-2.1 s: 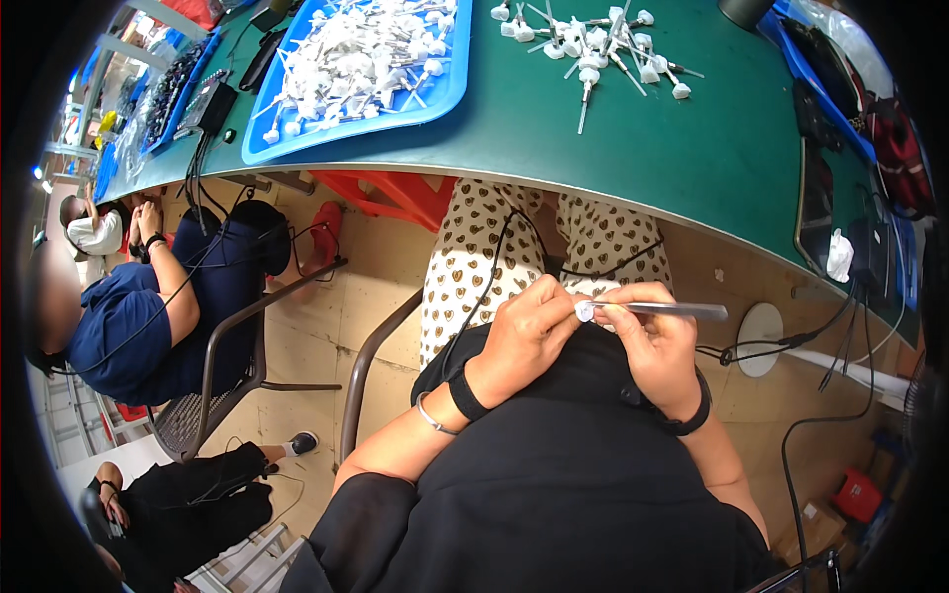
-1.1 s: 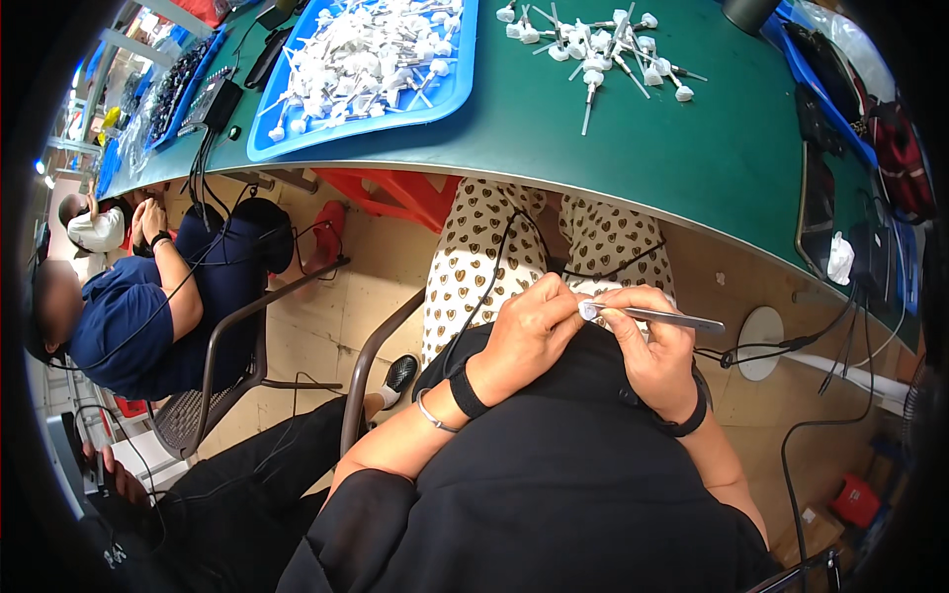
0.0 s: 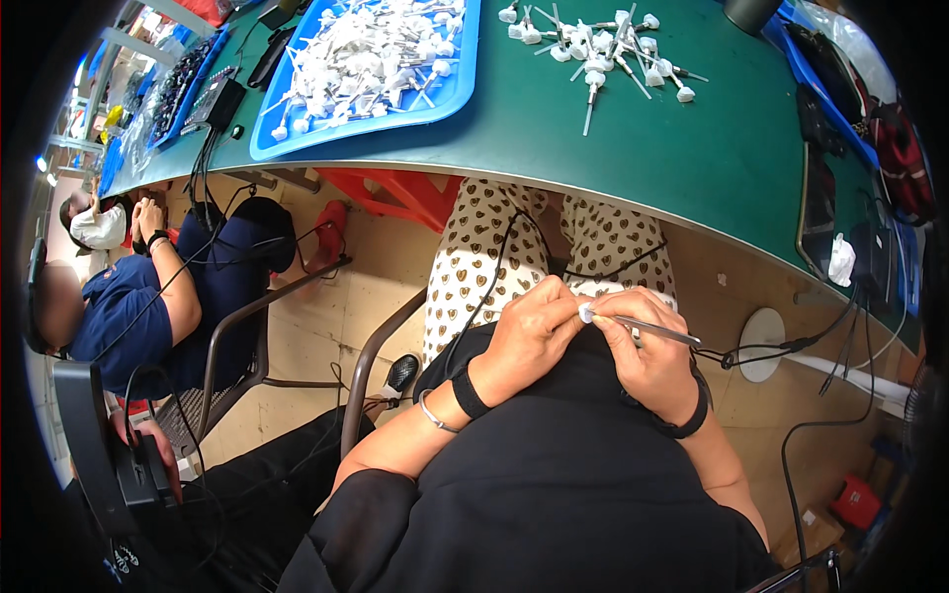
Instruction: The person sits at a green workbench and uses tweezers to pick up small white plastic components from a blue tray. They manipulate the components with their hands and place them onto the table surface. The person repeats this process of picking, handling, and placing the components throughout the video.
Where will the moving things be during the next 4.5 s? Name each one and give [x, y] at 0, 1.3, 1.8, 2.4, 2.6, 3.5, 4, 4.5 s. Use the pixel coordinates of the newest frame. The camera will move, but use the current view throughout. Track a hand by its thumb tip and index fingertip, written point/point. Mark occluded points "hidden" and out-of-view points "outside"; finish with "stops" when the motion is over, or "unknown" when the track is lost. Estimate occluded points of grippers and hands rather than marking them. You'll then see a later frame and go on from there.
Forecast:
metal tweezers: [649, 328] [687, 293] [688, 308] [701, 297] [709, 301] [661, 316] stops
white plastic component with stem: [587, 313] [456, 139] hidden hidden hidden hidden hidden hidden
white plastic component with stem: [595, 79] [595, 79] [595, 79] [602, 95] [605, 101] [583, 301] [582, 305] [581, 312]
left hand: [585, 315]/[591, 305] [463, 143]/[465, 129] [445, 57]/[419, 2] [582, 95]/[574, 88] [604, 125]/[595, 115] [580, 311]/[583, 295] [580, 313]/[583, 299] [578, 317]/[583, 302]
right hand: [597, 314]/[599, 310] [647, 290]/[644, 276] [634, 303]/[640, 289] [657, 292]/[657, 277] [663, 292]/[665, 275] [602, 307]/[608, 294] [604, 307]/[608, 296] [603, 311]/[603, 302]

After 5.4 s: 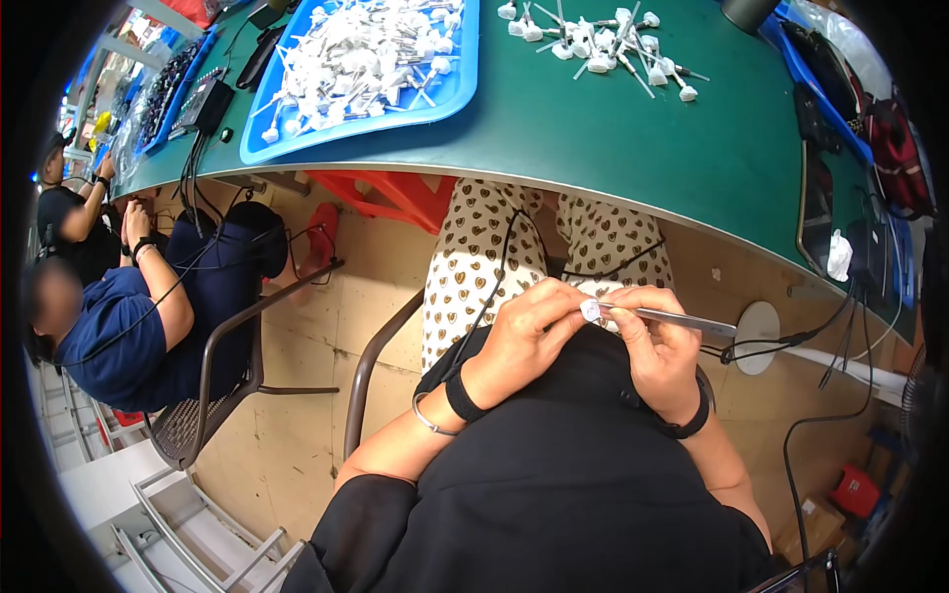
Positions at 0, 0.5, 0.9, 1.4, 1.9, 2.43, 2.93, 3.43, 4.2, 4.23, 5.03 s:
metal tweezers: [669, 317] [662, 317] [668, 329] [666, 331] [663, 326] [669, 314] [701, 319] [710, 320] [721, 311] [726, 314] [674, 324]
white plastic component with stem: [590, 310] [588, 315] [592, 312] [591, 313] [592, 315] [589, 314] [385, 35] hidden hidden hidden hidden
white plastic component with stem: [688, 93] [688, 93] [688, 93] [688, 93] [688, 93] [688, 93] [688, 93] [684, 84] [674, 64] [662, 100] [587, 312]
left hand: [585, 316]/[590, 304] [585, 319]/[590, 306] [585, 318]/[590, 303] [585, 319]/[590, 304] [586, 321]/[591, 307] [582, 320]/[590, 307] [391, 52]/[385, 24] [665, 98]/[674, 92] [668, 87]/[661, 79] [661, 117]/[657, 109] [582, 317]/[581, 306]
right hand: [612, 311]/[614, 301] [607, 314]/[609, 306] [607, 317]/[612, 305] [604, 317]/[607, 307] [603, 316]/[607, 310] [611, 315]/[616, 304] [644, 311]/[653, 295] [660, 309]/[664, 295] [677, 301]/[686, 280] [679, 301]/[689, 280] [615, 320]/[621, 304]

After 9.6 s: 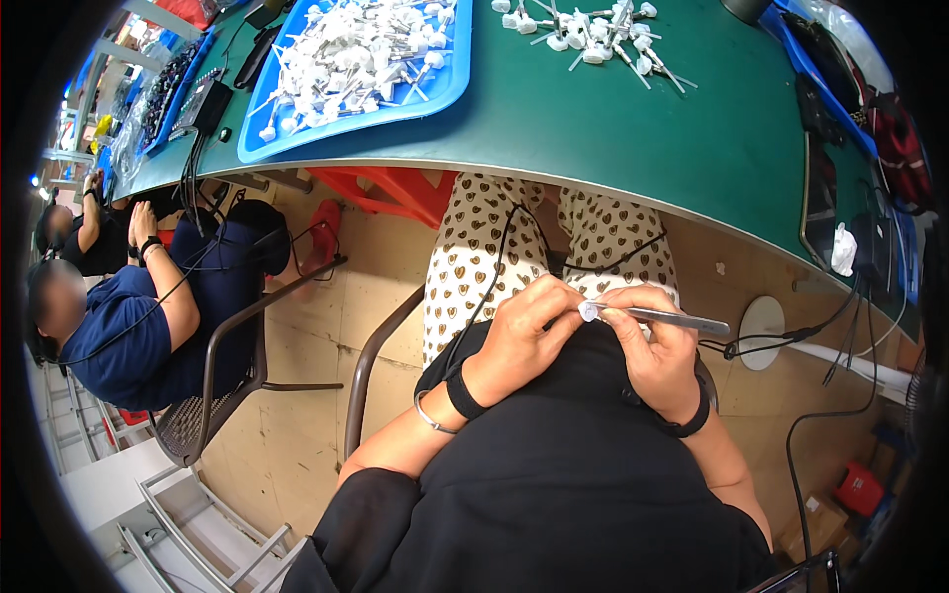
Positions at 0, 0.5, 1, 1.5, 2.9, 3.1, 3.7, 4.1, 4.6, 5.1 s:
metal tweezers: [664, 317] [664, 317] [659, 327] [651, 333] [708, 334] [720, 322] [693, 310] [676, 303] [674, 311] [674, 321]
white plastic component with stem: hidden hidden hidden hidden hidden [620, 101] [596, 299] [588, 302] stops
left hand: [580, 313]/[581, 306] [580, 314]/[581, 306] [579, 318]/[584, 307] [574, 319]/[579, 306] [627, 49]/[639, 38] [636, 126]/[611, 73] [584, 302]/[605, 279] [589, 312]/[598, 286] [584, 320]/[589, 305] [587, 316]/[595, 301]
right hand: [607, 310]/[610, 302] [607, 310]/[610, 302] [599, 317]/[604, 311] [600, 320]/[605, 307] [643, 318]/[660, 300] [659, 313]/[670, 292] [644, 316]/[651, 293] [627, 308]/[629, 285] [620, 312]/[624, 294] [614, 312]/[620, 296]

